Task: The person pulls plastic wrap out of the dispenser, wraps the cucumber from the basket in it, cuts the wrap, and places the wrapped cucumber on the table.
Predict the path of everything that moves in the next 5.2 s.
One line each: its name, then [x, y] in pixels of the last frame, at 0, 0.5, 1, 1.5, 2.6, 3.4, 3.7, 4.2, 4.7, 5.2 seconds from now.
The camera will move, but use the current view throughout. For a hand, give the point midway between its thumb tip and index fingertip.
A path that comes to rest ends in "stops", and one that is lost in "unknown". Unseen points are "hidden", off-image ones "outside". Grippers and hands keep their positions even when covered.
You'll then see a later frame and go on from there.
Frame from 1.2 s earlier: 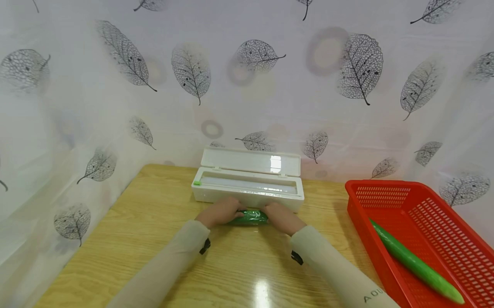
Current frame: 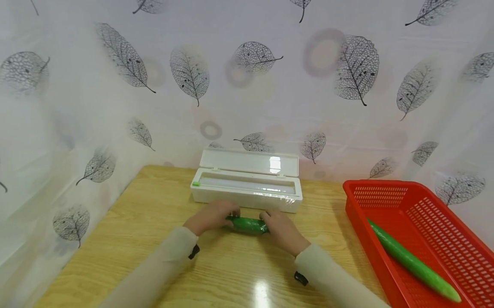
green cucumber: [248, 225] [248, 223] [248, 223] [248, 222] [250, 220] [249, 217] [250, 217] [250, 216] [250, 213] [250, 212]
left hand: [236, 224] [234, 218] [215, 216] [217, 212] [243, 221] [245, 215] [247, 217] [247, 214] stops
right hand: [261, 227] [262, 227] [262, 226] [262, 227] [262, 221] [259, 216] [260, 216] [263, 217] [267, 213] [268, 212]

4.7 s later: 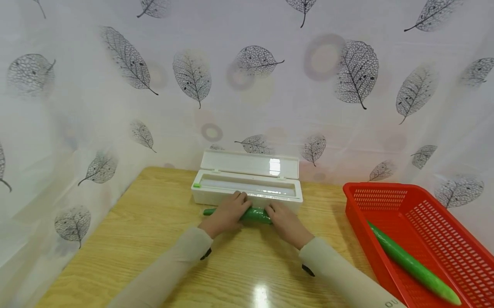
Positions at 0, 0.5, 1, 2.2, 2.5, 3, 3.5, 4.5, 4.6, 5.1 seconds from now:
right hand: [267, 215] [269, 213] [268, 213] [267, 212] [268, 212] [268, 212] [267, 214] [268, 216] [269, 217] [277, 226]

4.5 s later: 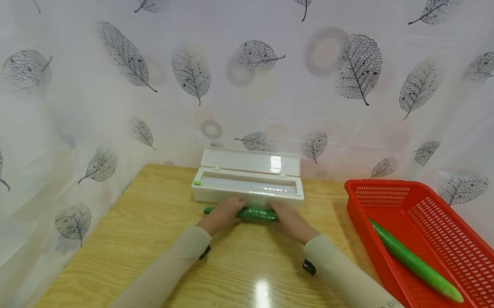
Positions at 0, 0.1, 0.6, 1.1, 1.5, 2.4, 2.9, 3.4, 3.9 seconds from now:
right hand: [268, 214] [270, 215] [278, 224] [276, 221] [277, 220] [278, 215] stops

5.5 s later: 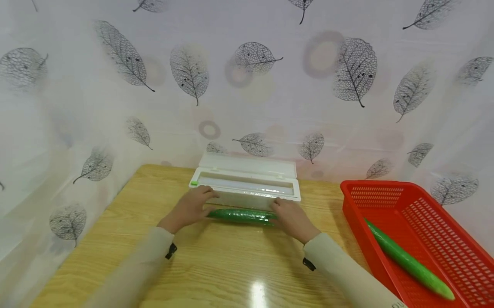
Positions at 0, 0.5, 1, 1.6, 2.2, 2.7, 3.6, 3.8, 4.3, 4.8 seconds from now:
clear plastic wrap sheet: [247, 205] [263, 201] stops
left hand: [217, 203] [198, 185] [200, 187] [198, 187] [197, 187] [198, 189] [203, 187] stops
right hand: [268, 214] [226, 190] [200, 185] [192, 187] [191, 188] [208, 186] [210, 186] [212, 186] [228, 188] [240, 190]

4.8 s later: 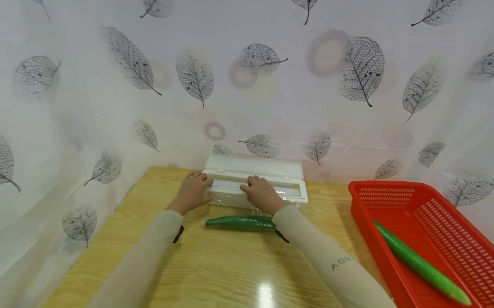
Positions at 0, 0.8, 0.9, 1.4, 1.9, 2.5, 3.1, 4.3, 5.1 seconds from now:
green cucumber: [250, 223] [250, 223] [250, 223] [250, 223] [250, 223] [250, 223] [252, 225] [254, 243] [254, 237]
clear plastic wrap sheet: [245, 207] [245, 207] [245, 207] [245, 207] [254, 206] [251, 207] [254, 214] [256, 232] [256, 230]
left hand: [210, 190] [210, 190] [210, 190] [209, 190] [210, 190] [211, 186] [242, 223] [240, 239] [241, 238]
right hand: [246, 191] [278, 195] [286, 195] [299, 197] [301, 197] [288, 203] [265, 224] [271, 247] [267, 238]

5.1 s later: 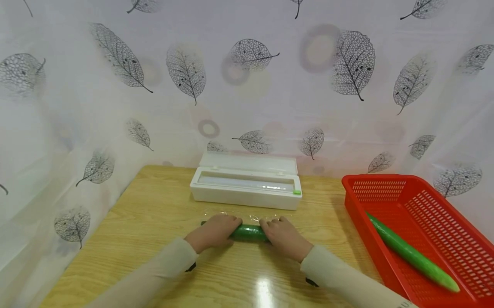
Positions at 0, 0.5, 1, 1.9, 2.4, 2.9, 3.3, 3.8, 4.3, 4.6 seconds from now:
green cucumber: [249, 233] [248, 231] [247, 236] [249, 233] [250, 231] [250, 228] [250, 226] stops
left hand: [237, 235] [238, 230] [237, 233] [237, 233] [232, 229] [227, 227] [228, 226] stops
right hand: [262, 235] [264, 228] [265, 231] [275, 230] [283, 229] [284, 229] [283, 227] [281, 223] stops

